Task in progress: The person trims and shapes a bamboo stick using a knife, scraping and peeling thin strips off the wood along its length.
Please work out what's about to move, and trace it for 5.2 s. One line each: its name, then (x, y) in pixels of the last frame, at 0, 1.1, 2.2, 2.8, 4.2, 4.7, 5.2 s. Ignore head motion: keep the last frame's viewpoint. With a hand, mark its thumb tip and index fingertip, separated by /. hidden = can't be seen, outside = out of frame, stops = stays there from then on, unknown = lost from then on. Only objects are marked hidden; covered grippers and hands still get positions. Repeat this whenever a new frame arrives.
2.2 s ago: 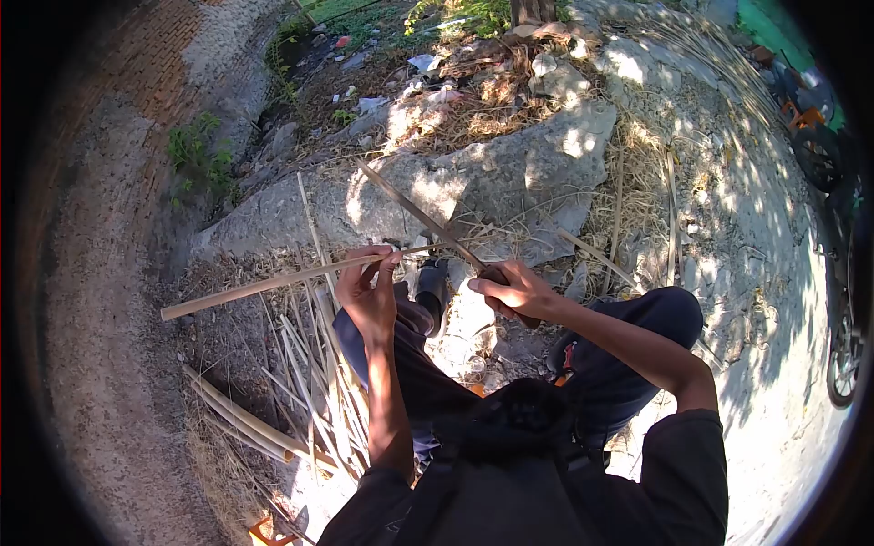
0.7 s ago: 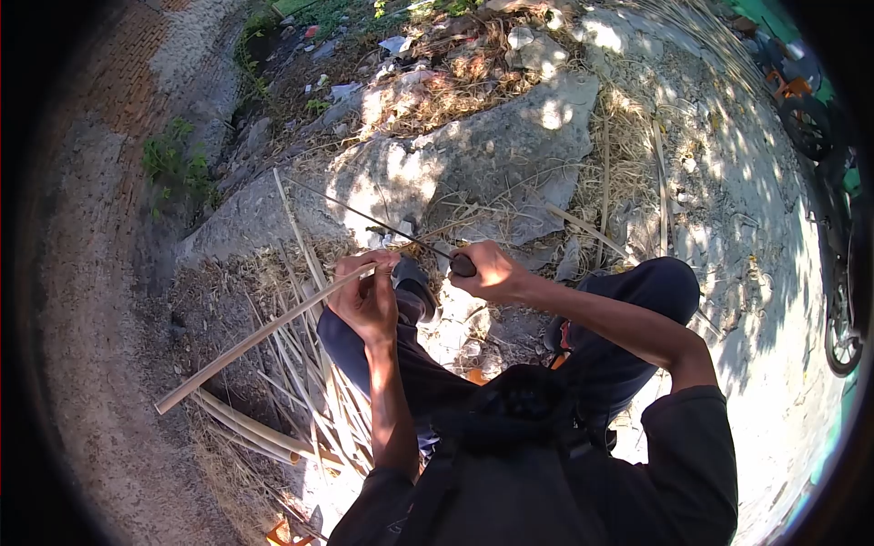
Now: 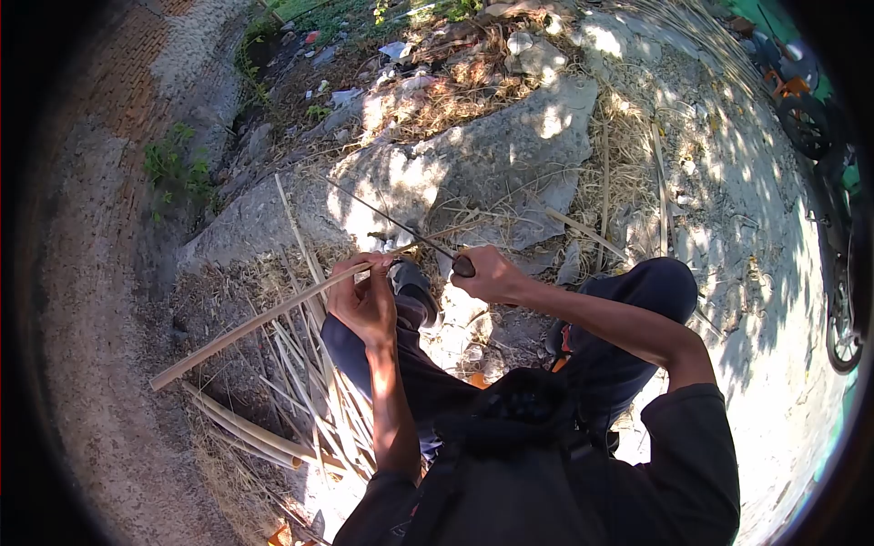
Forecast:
long thin bamboo strip: (344, 274) (354, 281) (368, 290) (363, 288) (369, 286) (359, 284) (360, 285)
long knife with wooden handle: (412, 232) (400, 230) (391, 233) (379, 241) (392, 237) (408, 235) (414, 229)
left hand: (378, 257)/(375, 256) (402, 256)/(389, 255) (407, 263)/(401, 260) (392, 269)/(392, 266) (395, 265)/(393, 264) (387, 267)/(386, 265) (387, 264)/(385, 264)
right hand: (456, 281)/(465, 272) (452, 285)/(463, 278) (451, 292)/(461, 287) (443, 289)/(445, 279) (446, 285)/(454, 280) (447, 277)/(456, 275) (453, 275)/(463, 277)

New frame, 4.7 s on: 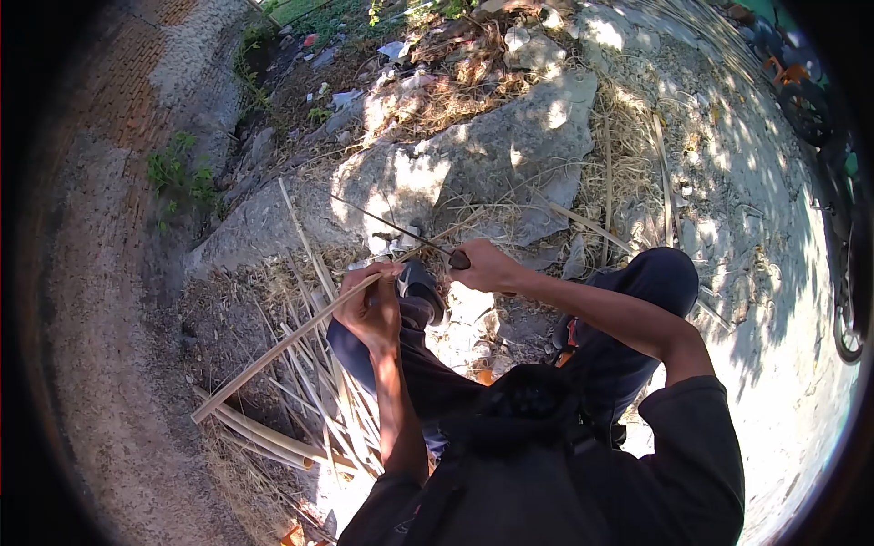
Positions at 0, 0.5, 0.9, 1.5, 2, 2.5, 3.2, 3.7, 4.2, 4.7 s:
long thin bamboo strip: (361, 285) (361, 286) (360, 291) (347, 283) (344, 278) (334, 278) (330, 261) (330, 191) (322, 207) (318, 209)
long knife with wooden handle: (410, 235) (415, 229) (415, 230) (400, 239) (412, 238) (411, 241) (477, 237) (451, 217) (491, 233) (495, 229)
left hand: (388, 268)/(387, 266) (388, 265)/(386, 265) (391, 269)/(391, 268) (373, 265)/(369, 263) (377, 257)/(374, 255) (367, 258)/(364, 257) (356, 251)/(352, 251) (353, 190)/(345, 190) (338, 201)/(331, 202) (329, 205)/(322, 204)
right hand: (450, 275)/(459, 273) (456, 274)/(466, 276) (462, 271)/(474, 268) (454, 279)/(467, 274) (458, 275)/(471, 271) (466, 276)/(477, 272) (506, 269)/(514, 269) (484, 256)/(496, 256) (500, 260)/(516, 267) (509, 254)/(520, 257)

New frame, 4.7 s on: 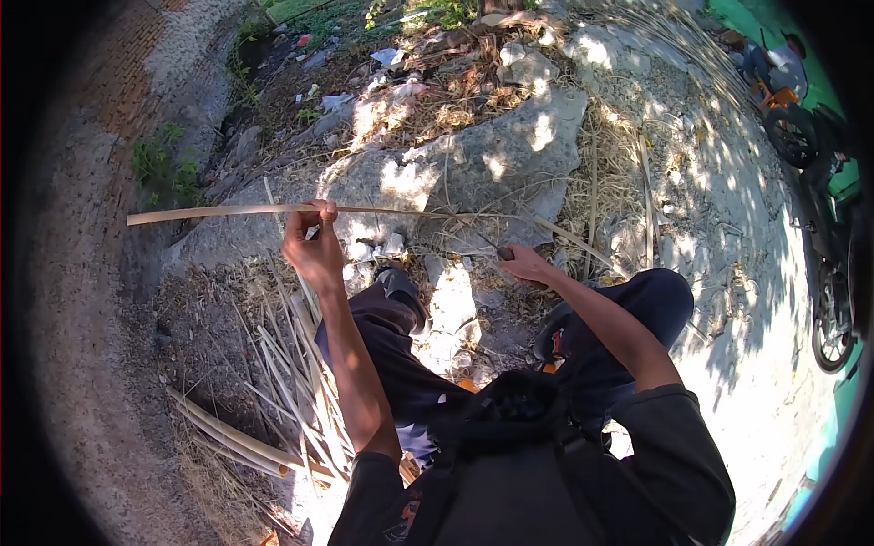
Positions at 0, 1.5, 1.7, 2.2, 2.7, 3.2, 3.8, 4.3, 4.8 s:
long thin bamboo strip: (317, 207) (316, 207) (317, 209) (316, 208) (286, 217) (320, 144) (410, 61) (544, 115) (552, 150)
long knife with wooden handle: (485, 239) (449, 235) (486, 238) (503, 237) (468, 144) (426, 132) (472, 97) (583, 79) (631, 107)
left hand: (328, 204)/(321, 203) (326, 204)/(319, 202) (325, 206)/(316, 204) (324, 204)/(314, 199) (288, 217)/(274, 209) (352, 173)/(343, 148) (444, 122)/(420, 80) (484, 287)/(457, 239) (447, 274)/(440, 262)
right hand: (497, 264)/(507, 267) (476, 260)/(484, 266) (504, 260)/(516, 267) (505, 254)/(519, 272) (482, 213)/(495, 204) (465, 226)/(470, 214) (481, 210)/(491, 194) (537, 148)/(550, 138) (585, 122)/(594, 123)

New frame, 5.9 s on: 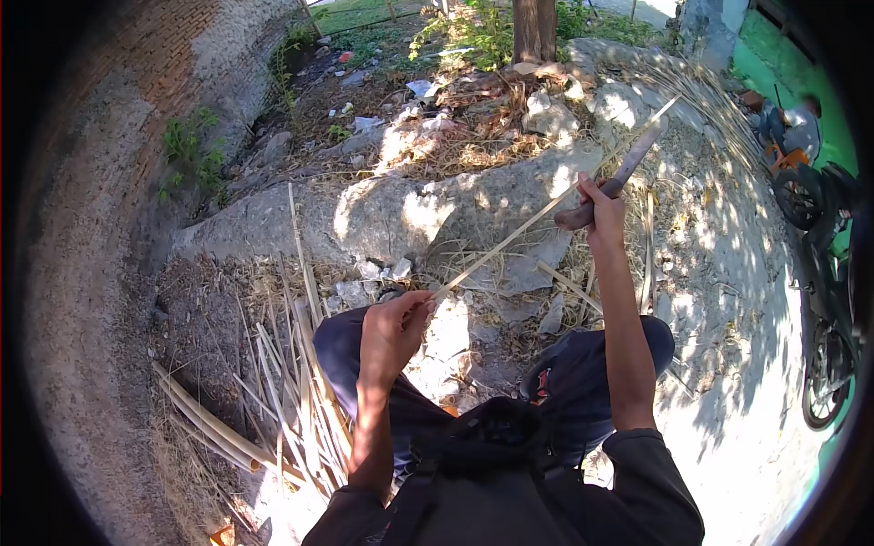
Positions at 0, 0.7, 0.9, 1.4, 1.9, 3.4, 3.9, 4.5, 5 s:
long thin bamboo strip: (539, 214) (456, 253) (430, 254) (403, 298) (394, 305) (440, 289) (447, 289) (451, 289) (440, 274)
long knife with wooden handle: (623, 172) (597, 189) (592, 190) (599, 183) (548, 167) (366, 304) (362, 303) (426, 260) (370, 270)
left hand: (429, 307)/(427, 294) (372, 310)/(361, 293) (325, 321)/(308, 299) (308, 354)/(281, 330) (313, 361)/(274, 322) (385, 391)/(356, 426) (382, 391)/(365, 421) (365, 379)/(355, 413) (323, 355)/(324, 388)
right hand: (583, 177)/(596, 180) (563, 187)/(564, 193) (565, 188)/(562, 194) (573, 183)/(569, 188) (536, 211)/(539, 219) (463, 374)/(466, 352) (460, 368)/(465, 349) (472, 316)/(477, 304) (454, 344)/(454, 322)

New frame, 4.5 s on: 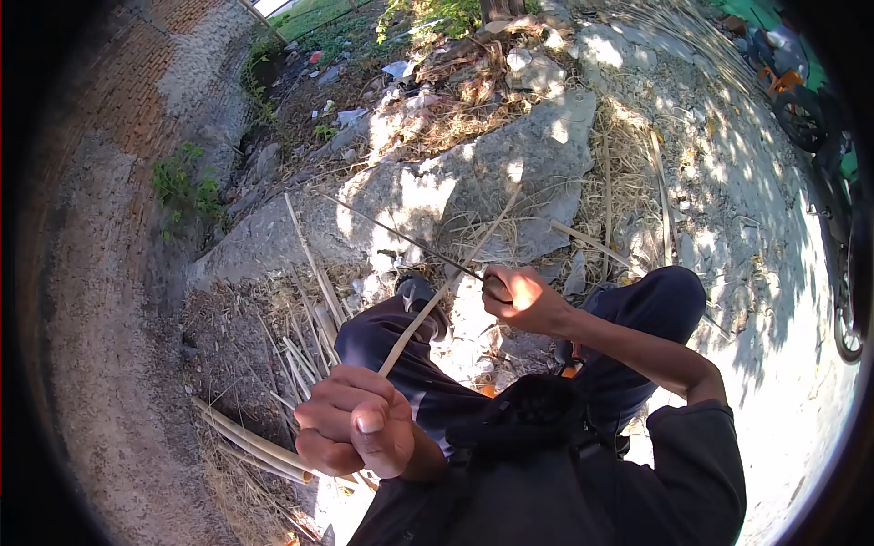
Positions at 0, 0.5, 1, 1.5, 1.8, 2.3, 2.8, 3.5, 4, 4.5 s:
long thin bamboo strip: (442, 291) (431, 272) (423, 273) (411, 275) (419, 280) (421, 273) (422, 276) (423, 267) (424, 262) (422, 269)
long knife with wooden handle: (426, 248) (365, 275) (355, 276) (365, 267) (375, 260) (349, 277) (414, 236) (378, 241) (385, 238) (415, 226)
left hand: (362, 413)/(361, 446) (317, 390)/(327, 422) (322, 384)/(326, 416) (305, 369)/(310, 401) (312, 383)/(313, 417) (304, 382)/(324, 426) (297, 371)/(320, 421) (292, 367)/(321, 422) (303, 371)/(325, 409) (304, 379)/(317, 410)
right hand: (486, 299)/(489, 285) (469, 337)/(466, 314) (457, 345)/(455, 313) (451, 330)/(451, 304) (459, 315)/(460, 293) (448, 331)/(449, 307) (467, 289)/(474, 272) (450, 308)/(456, 290) (448, 297)/(455, 281) (466, 282)/(472, 268)

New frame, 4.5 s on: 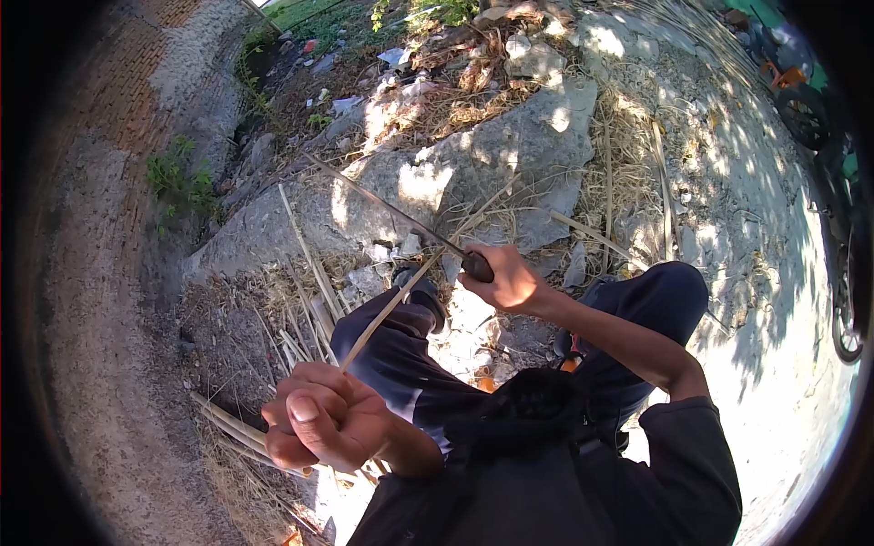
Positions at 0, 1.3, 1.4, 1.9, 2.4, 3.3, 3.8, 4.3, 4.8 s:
long thin bamboo strip: (417, 276) (426, 272) (426, 270) (441, 294) (441, 293) (417, 290) (416, 292) (417, 289) (409, 285)
long knife with wooden handle: (410, 221) (431, 155) (433, 144) (416, 189) (389, 238) (373, 226) (396, 229) (414, 228) (420, 217)
left hand: (294, 398)/(309, 428) (435, 400)/(304, 305) (454, 334)/(382, 281) (417, 315)/(406, 311) (415, 315)/(406, 321) (393, 309)/(378, 314) (391, 310)/(377, 312) (393, 304)/(384, 305) (387, 300)/(377, 302)
right hand: (465, 280)/(470, 266) (473, 246)/(475, 231) (476, 246)/(475, 231) (486, 275)/(491, 254) (476, 309)/(478, 286) (457, 307)/(457, 284) (463, 292)/(465, 274) (469, 281)/(477, 269) (475, 269)/(481, 257)

